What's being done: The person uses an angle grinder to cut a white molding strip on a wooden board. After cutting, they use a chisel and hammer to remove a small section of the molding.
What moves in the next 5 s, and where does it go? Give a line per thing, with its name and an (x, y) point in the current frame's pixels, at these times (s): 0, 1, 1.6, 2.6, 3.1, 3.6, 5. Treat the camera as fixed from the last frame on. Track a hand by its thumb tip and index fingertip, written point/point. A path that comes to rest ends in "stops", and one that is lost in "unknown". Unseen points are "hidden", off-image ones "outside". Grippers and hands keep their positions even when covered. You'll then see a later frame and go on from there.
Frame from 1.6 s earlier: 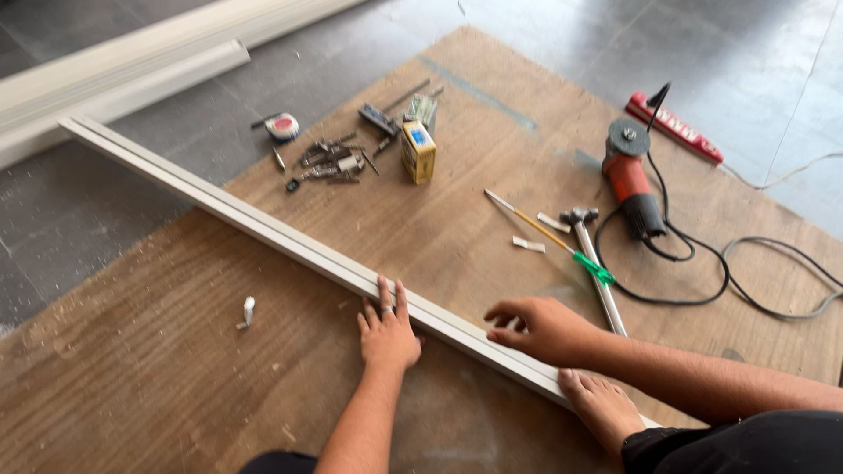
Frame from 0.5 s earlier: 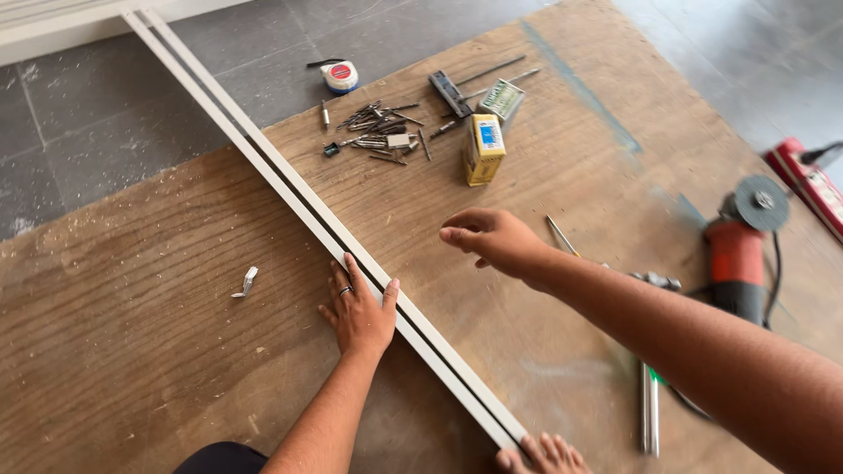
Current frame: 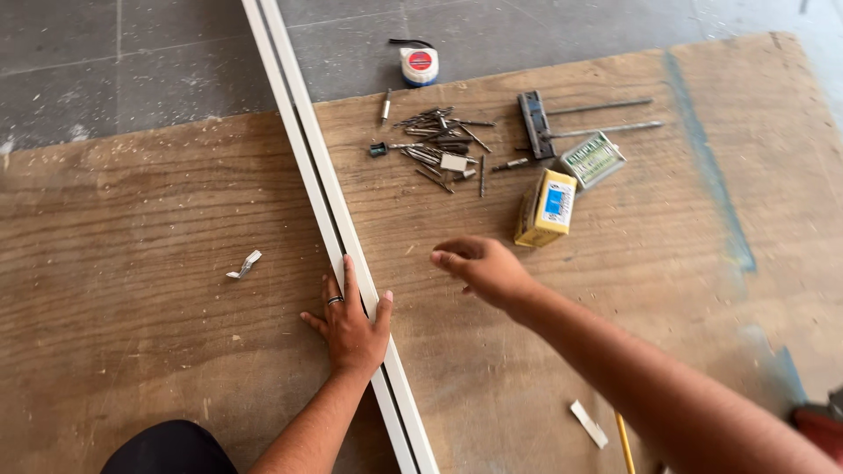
orange and black angle grinder: (822, 432) (822, 432) (822, 432) (823, 447) (468, 459) outside (368, 444)
small metal grinder lock nut: hidden hidden hidden outside (453, 391) (318, 423) (309, 373)
left hand: (390, 294)/(344, 258) (397, 357)/(365, 318) (402, 380)/(372, 329) (457, 413)/(447, 376) (446, 458)/(440, 389) (330, 461)/(339, 399) (326, 411)/(344, 368)
right hand: (434, 257)/(437, 251) (398, 306)/(400, 300) (430, 348)/(431, 336) (782, 455)/outside outside/(498, 456) (436, 457)/(438, 412) (357, 349)/(319, 355)

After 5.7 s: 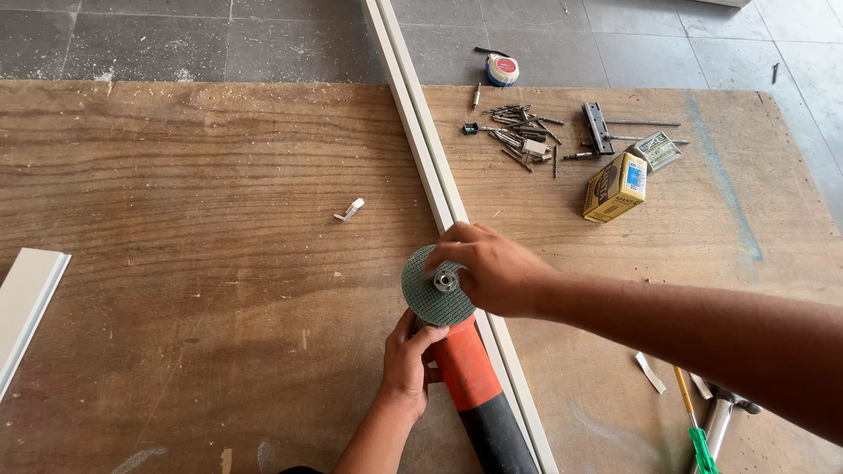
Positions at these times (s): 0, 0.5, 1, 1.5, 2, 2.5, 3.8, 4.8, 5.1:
orange and black angle grinder: (466, 366) (467, 369) (468, 373) (471, 376) (469, 375) (470, 377) (473, 381) stops
small metal grinder lock nut: (445, 280) (448, 283) (499, 268) (490, 279) (488, 276) (486, 272) (458, 291) (451, 290) (454, 297)
left hand: (442, 329)/(439, 304) (443, 331)/(439, 304) (449, 332)/(441, 304) (464, 334)/(440, 304) (465, 336)/(440, 305) (465, 340)/(443, 308) (464, 341)/(445, 308) stops
right hand: (461, 279)/(430, 281) (449, 299)/(436, 275) (477, 251)/(478, 253) (464, 310)/(465, 259) (460, 309)/(450, 257) (493, 279)/(481, 263) (456, 323)/(485, 291) (471, 323)/(490, 305) (466, 316)/(465, 289)

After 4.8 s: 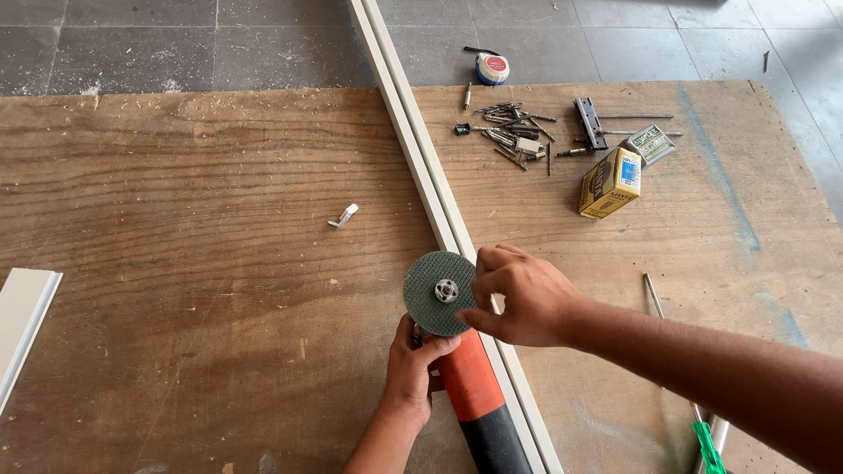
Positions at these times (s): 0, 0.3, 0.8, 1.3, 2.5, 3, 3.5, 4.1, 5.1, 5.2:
orange and black angle grinder: (469, 378) (470, 383) (459, 355) (443, 325) (550, 294) (508, 258) (541, 340) (559, 354) (536, 328) (532, 316)
small metal grinder lock nut: (445, 291) (447, 297) (445, 293) hidden hidden hidden hidden hidden (509, 228) (505, 212)
left hand: (455, 340)/(438, 310) (455, 345)/(438, 314) (447, 336)/(432, 308) (420, 323)/(411, 292) unknown
right hand: (466, 323)/(484, 304) (459, 316)/(458, 289) (450, 310)/(458, 278) (439, 307)/(421, 264) (533, 328)/(518, 266) (534, 298)/(524, 234) (546, 306)/(524, 230) (530, 283)/(520, 217) (580, 277)/(548, 277) (552, 326)/(518, 313)

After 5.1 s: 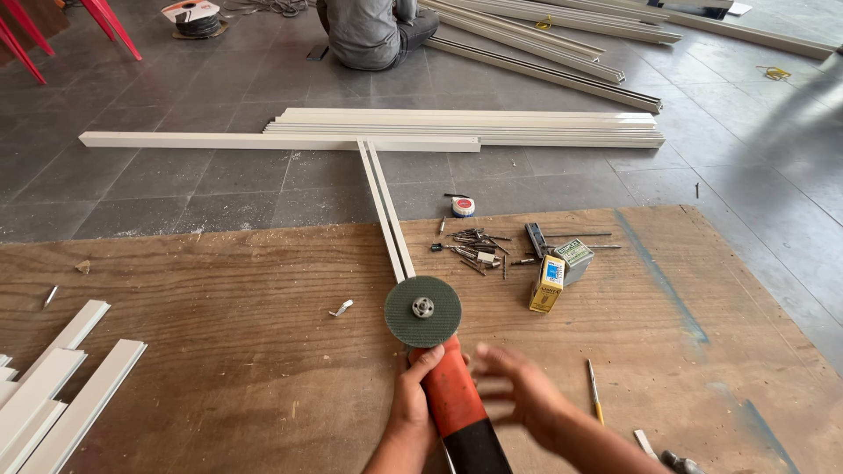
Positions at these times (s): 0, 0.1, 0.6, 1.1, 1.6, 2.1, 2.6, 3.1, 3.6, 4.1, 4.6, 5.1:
orange and black angle grinder: (448, 384) (449, 377) (496, 314) (499, 340) (495, 341) (497, 348) (483, 357) (457, 358) stops
small metal grinder lock nut: (423, 307) (422, 297) (495, 240) (497, 276) (491, 275) (474, 279) (434, 307) hidden hidden hidden hidden hidden
left hand: (441, 344)/(444, 328) (442, 341)/(436, 318) (498, 424)/(448, 377) (509, 441)/(473, 377) (504, 448)/(470, 390) (510, 441)/(498, 421) (486, 411)/(464, 397) (458, 379)/(447, 359) (453, 374)/(447, 358) stops
right hand: (480, 343)/(476, 353) (458, 382)/(449, 382) (481, 325)/(480, 327) (483, 345)/(488, 352) (481, 349)/(492, 349) (487, 340)/(482, 351) (466, 355)/(473, 358) (441, 356)/(454, 358) stops

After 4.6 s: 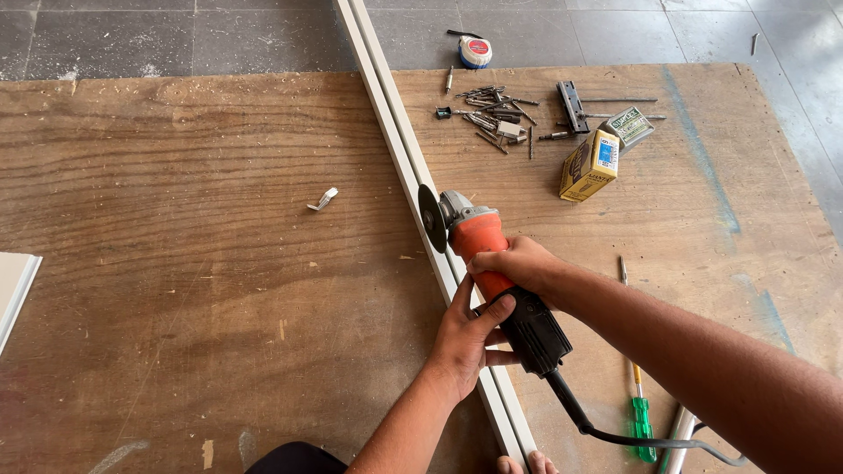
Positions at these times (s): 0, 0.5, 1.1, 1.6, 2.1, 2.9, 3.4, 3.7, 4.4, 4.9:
right hand: (474, 266)/(481, 265) (474, 266)/(485, 264) (473, 266)/(483, 267) (472, 265)/(483, 267) (471, 265)/(483, 266) (472, 266)/(484, 266) (472, 266)/(485, 266) (472, 266)/(485, 268) (472, 266)/(484, 267) (486, 255)/(495, 255)

